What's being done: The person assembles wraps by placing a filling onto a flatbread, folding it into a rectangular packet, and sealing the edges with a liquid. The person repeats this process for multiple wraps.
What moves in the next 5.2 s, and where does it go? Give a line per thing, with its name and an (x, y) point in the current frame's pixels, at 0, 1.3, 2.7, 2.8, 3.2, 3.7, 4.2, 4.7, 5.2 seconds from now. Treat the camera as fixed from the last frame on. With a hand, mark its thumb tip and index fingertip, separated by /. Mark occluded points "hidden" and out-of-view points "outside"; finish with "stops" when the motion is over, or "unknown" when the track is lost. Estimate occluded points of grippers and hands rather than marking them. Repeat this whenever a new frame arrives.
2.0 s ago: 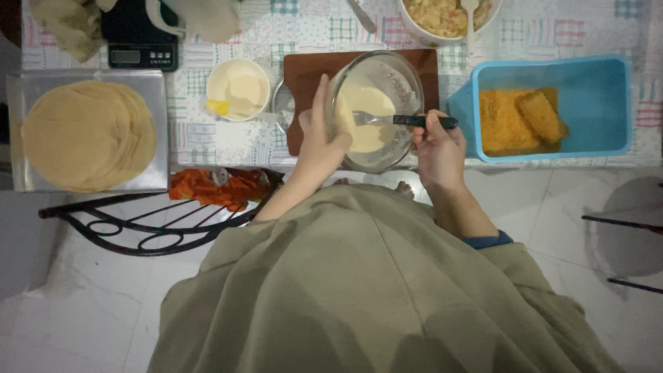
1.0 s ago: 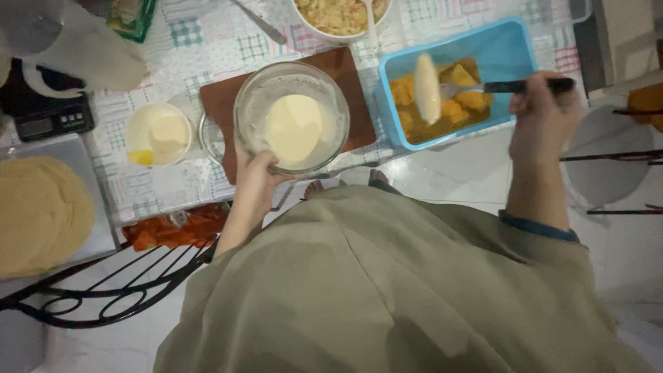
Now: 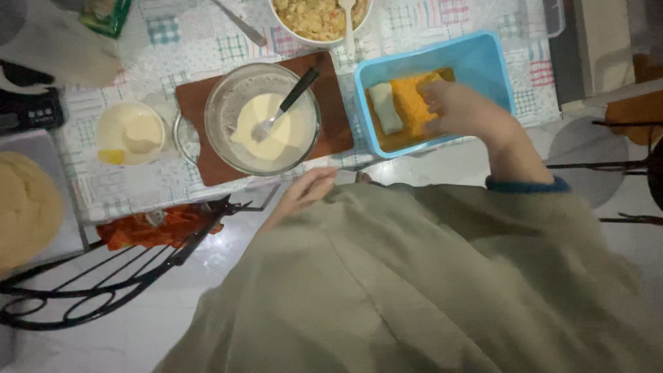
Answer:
batter-dipped roll: (385, 108) (384, 111) (402, 106) (402, 106) (402, 106) (402, 106) (402, 106) (402, 106) (408, 106)
left hand: (331, 186)/(335, 170) (376, 135)/(364, 108) (375, 136)/(361, 109) (374, 136)/(362, 111) (374, 136)/(360, 110) (374, 137)/(362, 110) (377, 133)/(364, 106) stops
right hand: (422, 125)/(423, 85) (377, 115)/(387, 82) (407, 140)/(397, 135) (418, 135)/(408, 134) (438, 127)/(442, 126) (421, 143)/(431, 139) (417, 141)/(436, 103) (426, 129)/(434, 122) (402, 127)/(388, 91)

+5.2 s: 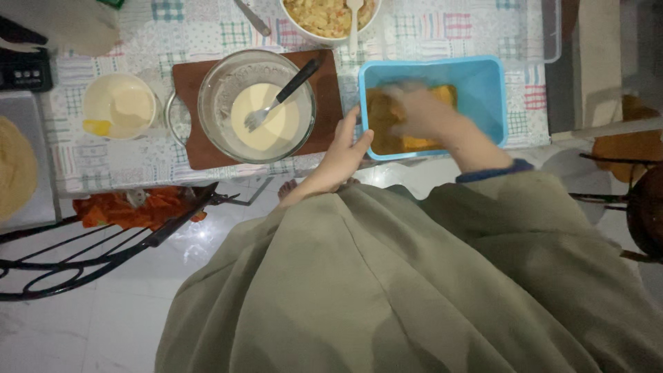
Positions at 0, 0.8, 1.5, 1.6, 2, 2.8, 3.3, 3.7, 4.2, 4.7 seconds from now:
glass bowl of batter: (257, 106) (257, 106) (263, 105) (256, 102) outside outside stops
round thin flatbread: (9, 169) (9, 169) (9, 169) (9, 169) (9, 169) (9, 169) (27, 155) (48, 153) stops
left hand: (371, 133)/(363, 105) (359, 141)/(353, 116) (221, 121)/(207, 102) (212, 117)/(200, 96) (130, 18)/outside (30, 116)/(6, 104) outside outside outside outside
right hand: (396, 130)/(386, 92) (410, 102)/(410, 90) (309, 99)/(311, 88) (308, 95)/(312, 90) (251, 1)/outside outside outside outside outside outside

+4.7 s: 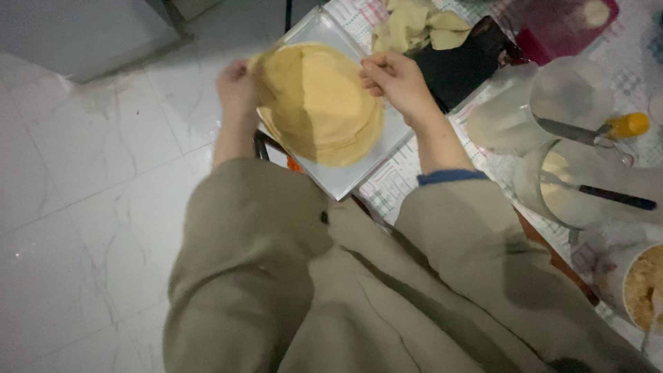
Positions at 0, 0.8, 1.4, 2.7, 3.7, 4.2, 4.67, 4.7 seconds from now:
round thin flatbread: (313, 98) (447, 189) (510, 327) (508, 275) (503, 275) (510, 277) stops
white plastic spoon: (653, 319) (653, 319) (653, 319) (653, 319) outside (633, 287) (607, 282) (607, 283)
left hand: (260, 62)/(262, 68) (480, 205)/(492, 197) (541, 322)/(543, 321) (476, 315)/(494, 308) (494, 313)/(510, 307) (492, 301)/(507, 296) (487, 297)/(503, 292) (487, 296)/(502, 291)
right hand: (368, 64)/(364, 65) (497, 272)/(557, 203) (576, 369)/(568, 358) outside outside (624, 319)/(626, 313) (602, 303)/(599, 300) (603, 303)/(600, 300)

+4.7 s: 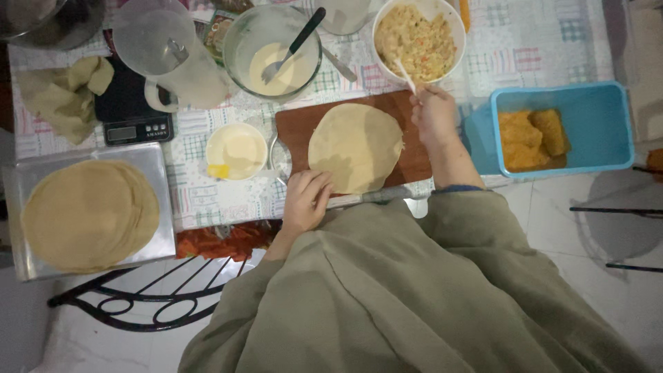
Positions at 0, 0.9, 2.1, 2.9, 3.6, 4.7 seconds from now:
white plastic spoon: (404, 74) (375, 156) (393, 136) (422, 51) (398, 61) (384, 151)
left hand: (330, 187)/(329, 174) (340, 202)/(350, 191) stops
right hand: (419, 88)/(417, 88) (412, 160)/(405, 155) (427, 144)/(421, 141) (447, 74)/(443, 67) (417, 81)/(414, 76) (418, 160)/(410, 156)

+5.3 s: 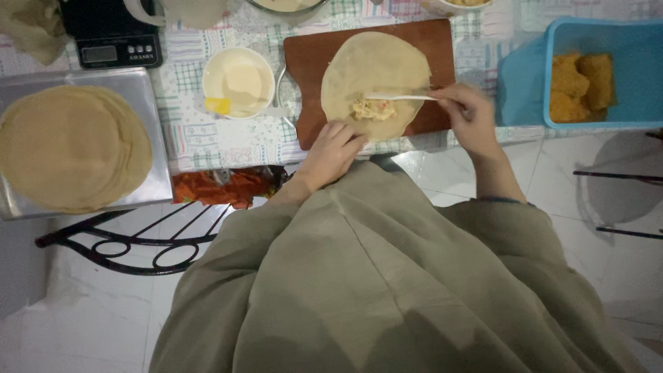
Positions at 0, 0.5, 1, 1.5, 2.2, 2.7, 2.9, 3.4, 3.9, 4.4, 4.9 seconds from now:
white plastic spoon: (399, 97) (397, 88) (392, 98) (397, 99) (388, 110) (392, 97) (416, 77) (502, 3) outside stops
left hand: (358, 150)/(366, 139) (357, 150)/(365, 139) (356, 150)/(364, 139) (356, 151)/(365, 138) (357, 151)/(365, 138) (357, 152)/(365, 140) (357, 152)/(366, 139) (355, 145)/(362, 137) (361, 140)/(363, 133) (353, 99)/(354, 92) (354, 137)/(338, 101)
right hand: (442, 101)/(435, 94) (435, 90)/(431, 85) (435, 94)/(429, 91) (438, 97)/(431, 93) (429, 104)/(423, 101) (429, 94)/(424, 89) (452, 78)/(447, 73) (501, 19)/outside (397, 134)/(396, 130) (386, 90)/(392, 82) (399, 124)/(408, 93)

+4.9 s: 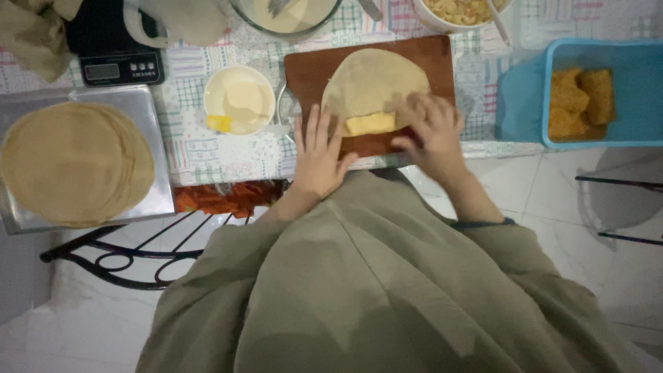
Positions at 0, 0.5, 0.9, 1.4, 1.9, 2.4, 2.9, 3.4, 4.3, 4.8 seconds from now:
yellow pastry brush: (241, 126) (241, 126) (241, 126) (241, 126) (241, 126) (241, 126) (241, 126) (243, 124) (260, 115) (388, 50)
left hand: (354, 153)/(337, 118) (354, 150)/(335, 114) (327, 141)/(333, 131) (361, 145)/(368, 130) (362, 141)/(362, 118) (369, 142)/(375, 113) (377, 147)/(387, 115) (218, 148)/(200, 134) (201, 158)/(216, 133) (248, 148)/(239, 132)
right hand: (398, 141)/(407, 110) (396, 141)/(408, 101) (421, 120)/(423, 116) (387, 136)/(380, 126) (401, 104)/(392, 89) (381, 75)/(382, 65) (387, 71)/(383, 59) (266, 135)/(253, 125) (262, 100)/(258, 98) (411, 39)/(417, 32)

